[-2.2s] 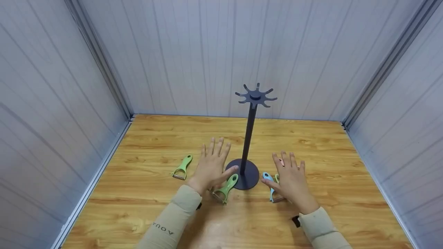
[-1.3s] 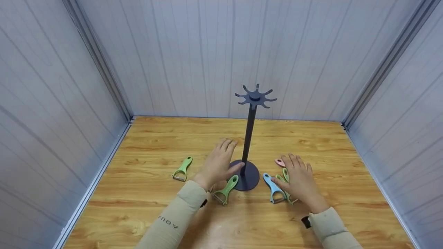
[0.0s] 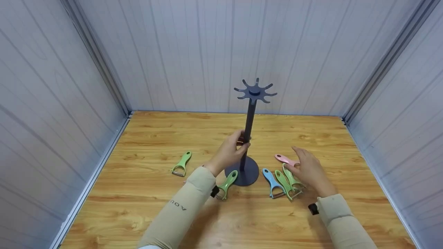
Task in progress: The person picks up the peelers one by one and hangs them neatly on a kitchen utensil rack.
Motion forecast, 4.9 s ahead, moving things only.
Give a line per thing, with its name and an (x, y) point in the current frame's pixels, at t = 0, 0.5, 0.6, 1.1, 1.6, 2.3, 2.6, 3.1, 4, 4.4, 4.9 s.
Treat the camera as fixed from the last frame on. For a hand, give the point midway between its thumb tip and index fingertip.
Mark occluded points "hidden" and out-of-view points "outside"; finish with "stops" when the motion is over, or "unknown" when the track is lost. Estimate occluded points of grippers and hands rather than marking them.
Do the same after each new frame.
pink peeler: (285, 160) (285, 160) (285, 160) (285, 160) (285, 160) (285, 161) (286, 161) (290, 159) (293, 147) (292, 143) (287, 141)
right hand: (287, 155) (293, 153) (293, 153) (291, 153) (288, 154) (287, 158) (285, 161) (288, 159) (290, 146) (289, 143) (284, 141)

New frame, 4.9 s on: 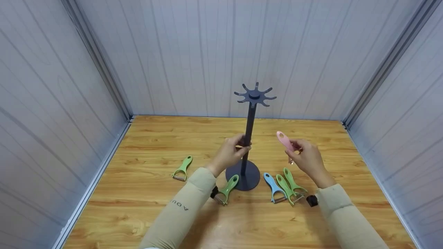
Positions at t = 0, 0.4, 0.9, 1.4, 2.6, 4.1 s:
pink peeler: (287, 144) (284, 140) (283, 136) (281, 131) (275, 118) (258, 120)
right hand: (285, 145) (282, 142) (280, 138) (279, 135) (272, 122) (259, 127)

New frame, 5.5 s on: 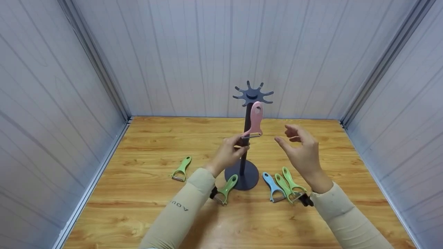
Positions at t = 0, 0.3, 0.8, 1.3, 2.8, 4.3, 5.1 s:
right hand: (277, 131) (282, 134) (284, 137) (287, 143) (293, 164) (288, 181) (293, 179)

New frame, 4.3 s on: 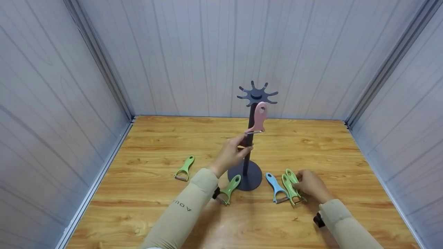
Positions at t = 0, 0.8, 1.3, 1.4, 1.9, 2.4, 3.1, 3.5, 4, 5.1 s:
green peeler: (293, 178) (293, 178) (294, 168) (294, 167) (296, 154) (294, 151) (291, 138) (289, 132) (287, 125) (277, 114)
right hand: (292, 182) (296, 180) (295, 169) (296, 166) (296, 156) (289, 151) (287, 140) (285, 135) (284, 128) (272, 116)

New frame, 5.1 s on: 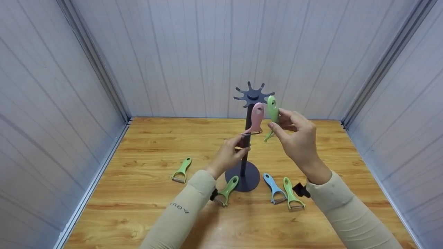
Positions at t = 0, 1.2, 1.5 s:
green peeler: (273, 115) (261, 120) (260, 121)
right hand: (269, 117) (261, 125) (266, 128)

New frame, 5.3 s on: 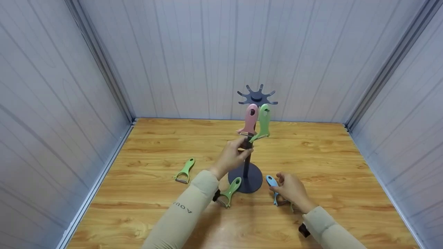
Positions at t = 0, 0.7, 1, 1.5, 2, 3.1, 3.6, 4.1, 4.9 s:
blue peeler: (274, 186) (274, 186) (274, 184) (276, 176) (278, 167) (280, 152) (279, 149) (281, 143) (289, 129)
right hand: (271, 181) (270, 186) (271, 183) (274, 174) (275, 166) (275, 150) (275, 147) (278, 142) (285, 129)

